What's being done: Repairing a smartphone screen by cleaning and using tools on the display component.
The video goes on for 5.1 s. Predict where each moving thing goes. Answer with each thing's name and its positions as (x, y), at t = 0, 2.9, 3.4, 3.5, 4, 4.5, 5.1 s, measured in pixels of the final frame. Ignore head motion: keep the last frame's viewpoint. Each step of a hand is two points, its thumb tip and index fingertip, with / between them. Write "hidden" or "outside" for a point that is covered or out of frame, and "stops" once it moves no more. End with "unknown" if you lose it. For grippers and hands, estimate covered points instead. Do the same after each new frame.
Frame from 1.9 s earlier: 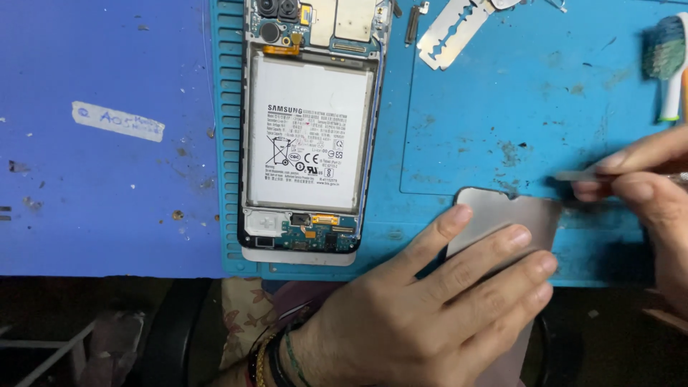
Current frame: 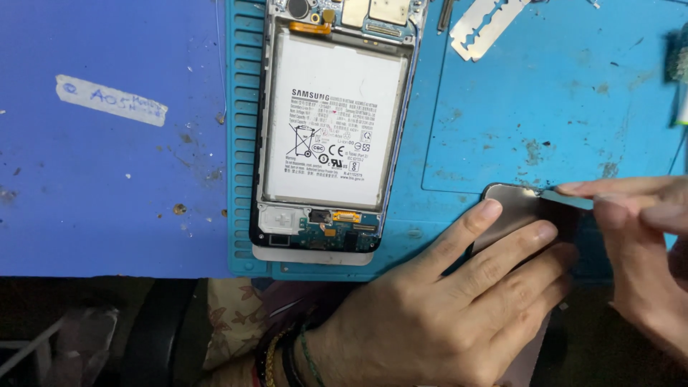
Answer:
gray smartphone display panel: (518, 274) (507, 268) (503, 268) (509, 267) (508, 273) (512, 273) (577, 295)
metal scraper knife: (629, 211) (602, 221) (610, 205) (613, 209) (618, 209) (610, 189) outside
left hand: (534, 301)/(561, 274) (531, 287)/(560, 257) (526, 288)/(552, 262) (531, 291)/(556, 262) (531, 298)/(563, 274) (539, 298)/(572, 279) (619, 293)/outside
right hand: (508, 236)/(502, 210) (515, 224)/(495, 199) (585, 214)/(562, 196) (565, 219)/(553, 204) (606, 204)/(574, 192) (610, 181)/(567, 179) (642, 209)/(613, 188)

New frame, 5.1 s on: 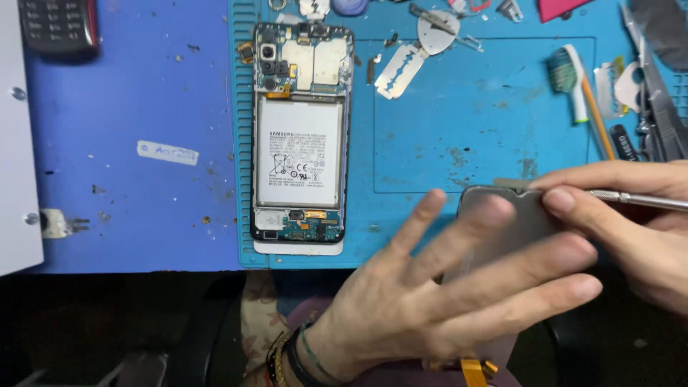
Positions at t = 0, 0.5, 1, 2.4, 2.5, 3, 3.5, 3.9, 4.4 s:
gray smartphone display panel: (498, 269) (538, 320) (506, 306) (503, 294) (515, 301) (505, 307) (506, 300) (504, 306) (510, 300)
metal scraper knife: (600, 195) (648, 208) (617, 170) (608, 179) (619, 169) (556, 201) (602, 155) (591, 188) (595, 140)
left hand: (539, 267)/(587, 266) (533, 319)/(519, 220) (506, 299)/(504, 228) (504, 288)/(497, 211) (510, 297)/(501, 231) (507, 308)/(514, 250) (512, 302)/(507, 236) (509, 308)/(513, 247) (500, 295)/(494, 232)
right hand: (562, 200)/(539, 186) (586, 218)/(551, 167) (582, 176)/(597, 146) (623, 165)/(586, 169) (651, 160)/(630, 147) (542, 246)/(544, 250) (543, 222)/(543, 231) (547, 232)/(547, 236) (579, 177)/(585, 173)

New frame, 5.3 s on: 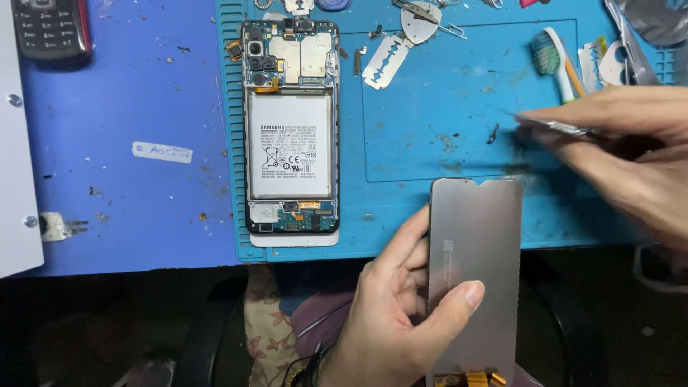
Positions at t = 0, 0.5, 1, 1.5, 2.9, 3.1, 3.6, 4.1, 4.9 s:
gray smartphone display panel: (474, 277) (476, 287) (477, 271) (476, 262) (513, 268) (527, 263) (472, 257) (441, 246) (432, 233)
metal scraper knife: (586, 132) (643, 197) (591, 185) (566, 208) (574, 163) (594, 133) (619, 101) (602, 151) (526, 176)
left hand: (468, 300)/(447, 207) (463, 298)/(471, 306) (472, 257)/(501, 273) (466, 259)/(461, 282) (498, 302)/(494, 261) (458, 316)/(453, 243) (484, 267)/(507, 246) (451, 237)/(463, 211) (444, 225)/(449, 209)
right hand: (563, 143)/(531, 113) (627, 206)/(595, 200) (576, 189)/(559, 183) (539, 205)/(527, 207) (539, 189)/(536, 201) (555, 166)/(543, 162) (585, 119)/(563, 110) (597, 160)/(569, 162) (508, 187)/(528, 165)

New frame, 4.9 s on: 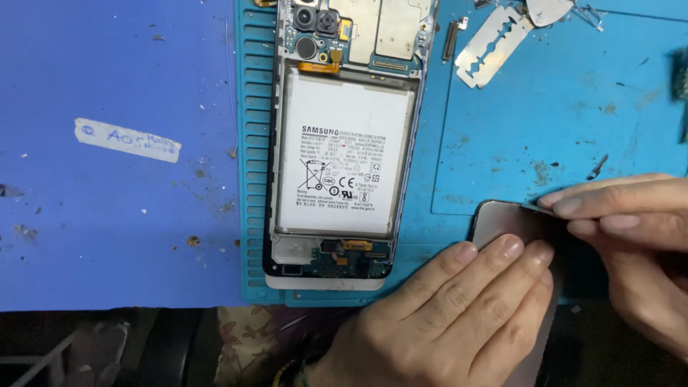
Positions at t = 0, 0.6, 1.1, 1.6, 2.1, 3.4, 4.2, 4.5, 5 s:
right hand: (577, 226)/(625, 211) (590, 212)/(623, 192) (581, 210)/(607, 195) (569, 209)/(595, 214) (560, 206)/(585, 218) (560, 205)/(575, 219) (572, 213)/(613, 207) (568, 214)/(594, 210) (563, 224)/(594, 216)

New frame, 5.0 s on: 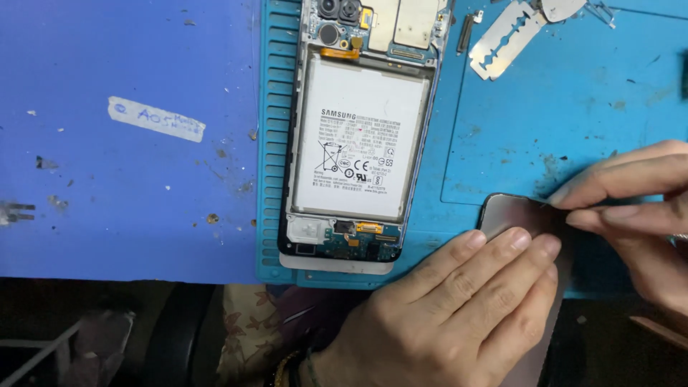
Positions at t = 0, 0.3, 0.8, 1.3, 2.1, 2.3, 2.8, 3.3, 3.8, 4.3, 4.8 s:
metal scraper knife: (623, 221) (621, 215) (618, 215) (617, 213) (612, 210) (617, 212) (614, 211) (613, 210) (614, 212) stops
right hand: (569, 221)/(601, 213) (575, 212)/(605, 217) (566, 212)/(597, 211) (573, 210)/(607, 199) (575, 215)/(604, 206) (582, 216)/(608, 205) (577, 212)/(601, 211) (573, 210)/(594, 212) (577, 212)/(610, 204) (572, 214)/(591, 212) (569, 214)/(597, 214)

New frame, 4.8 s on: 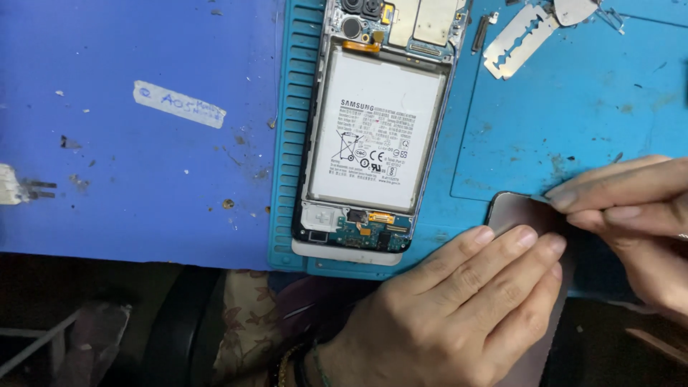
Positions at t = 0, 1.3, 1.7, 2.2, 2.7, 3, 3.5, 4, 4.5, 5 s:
metal scraper knife: (621, 219) (614, 216) (623, 218) (614, 220) (618, 223) (623, 220) (599, 217) (613, 207) (603, 213) (614, 214)
right hand: (579, 217)/(608, 218) (579, 214)/(615, 211) (594, 215)/(628, 208) (575, 221)/(610, 217) (574, 222)/(613, 220) (581, 219)/(624, 215) (560, 221)/(600, 209) (577, 208)/(611, 202) (563, 215)/(592, 211) (577, 214)/(613, 206)

